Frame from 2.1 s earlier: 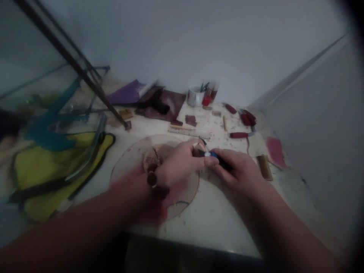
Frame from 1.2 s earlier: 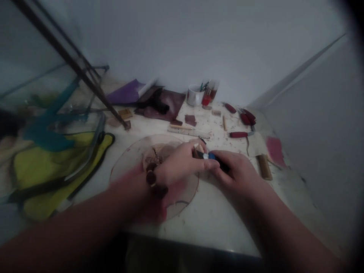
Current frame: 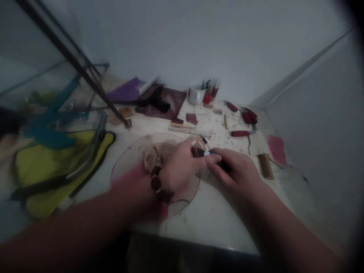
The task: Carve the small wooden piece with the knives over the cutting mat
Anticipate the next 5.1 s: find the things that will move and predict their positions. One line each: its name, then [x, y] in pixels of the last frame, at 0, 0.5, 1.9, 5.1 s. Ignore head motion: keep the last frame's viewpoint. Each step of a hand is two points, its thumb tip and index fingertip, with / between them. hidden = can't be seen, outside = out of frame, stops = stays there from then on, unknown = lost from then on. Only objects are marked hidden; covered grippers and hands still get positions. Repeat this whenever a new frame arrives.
blue utility knife: [217, 157] [219, 158] [227, 146] [220, 158]
left hand: [200, 169]/[191, 164] [222, 164]/[207, 155] [223, 146]/[209, 154] unknown
right hand: [210, 166]/[209, 161] [211, 166]/[209, 156] [222, 151]/[214, 147] [204, 160]/[222, 165]

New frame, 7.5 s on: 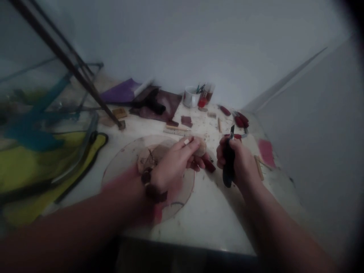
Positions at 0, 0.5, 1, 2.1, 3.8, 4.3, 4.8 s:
small wooden piece: [200, 148] [197, 146] [202, 148] [203, 148] [145, 158] [148, 154] [147, 156]
flat file with wooden handle: [255, 158] [255, 158] [255, 158] [255, 158] [277, 174] [307, 194] [271, 244]
left hand: [206, 141]/[205, 150] [205, 140]/[205, 146] [212, 150]/[209, 154] [212, 153]/[207, 150] [151, 162]/[151, 157] [153, 161]/[154, 148] [150, 163]/[150, 145]
right hand: [227, 139]/[222, 144] [220, 140]/[222, 152] [209, 151]/[212, 158] [219, 148]/[223, 146] [281, 170]/[288, 176] [309, 206]/[306, 210] [257, 230]/[252, 244]

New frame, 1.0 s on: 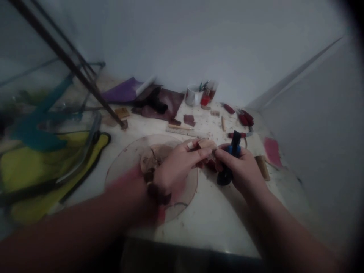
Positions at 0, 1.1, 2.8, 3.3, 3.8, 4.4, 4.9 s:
blue utility knife: [232, 156] [233, 156] [231, 164] stops
small wooden piece: [206, 147] [207, 147] [147, 158] [151, 154] [150, 155] [136, 169] [152, 179]
flat file with wooden handle: [259, 157] [259, 157] [285, 174] [320, 197] [284, 252] hidden outside
left hand: [217, 149]/[214, 153] [216, 153]/[212, 149] [154, 161]/[154, 157] [156, 161]/[157, 147] [153, 163]/[153, 145] [138, 173]/[139, 154] [147, 184]/[154, 167]
right hand: [214, 150]/[216, 158] [223, 147]/[227, 145] [289, 170]/[297, 176] [321, 209]/[317, 212] [266, 234]/[259, 247] [132, 218]/[134, 220] [153, 190]/[162, 182]

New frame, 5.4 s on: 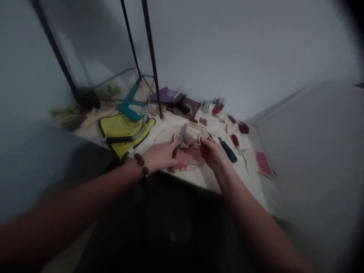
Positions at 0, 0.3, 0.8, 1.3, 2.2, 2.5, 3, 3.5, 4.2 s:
small wooden piece: [202, 138] [205, 139] [190, 139] [185, 137] [192, 133] [193, 133] [186, 137] [193, 131] [182, 140]
left hand: [182, 163]/[182, 147] [170, 152]/[175, 141] [168, 150]/[171, 145] [169, 150]/[172, 144] [169, 150]/[173, 144] [169, 151]/[173, 144] [169, 151]/[172, 144] [169, 151]/[172, 144] [178, 139]/[179, 135]
right hand: [199, 138]/[201, 140] [207, 138]/[206, 140] [188, 138]/[191, 142] [185, 136]/[188, 138] [188, 135]/[190, 138] [187, 135]/[190, 139] [187, 137]/[190, 139] [192, 128]/[197, 135] [182, 138]/[184, 140]

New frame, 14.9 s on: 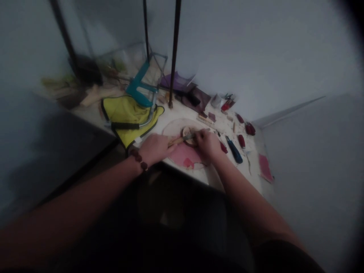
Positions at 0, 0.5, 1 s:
small wooden piece: [195, 136] [206, 131] [207, 129]
right hand: [197, 133]/[199, 137] [201, 131]/[201, 136] [209, 125]/[209, 135]

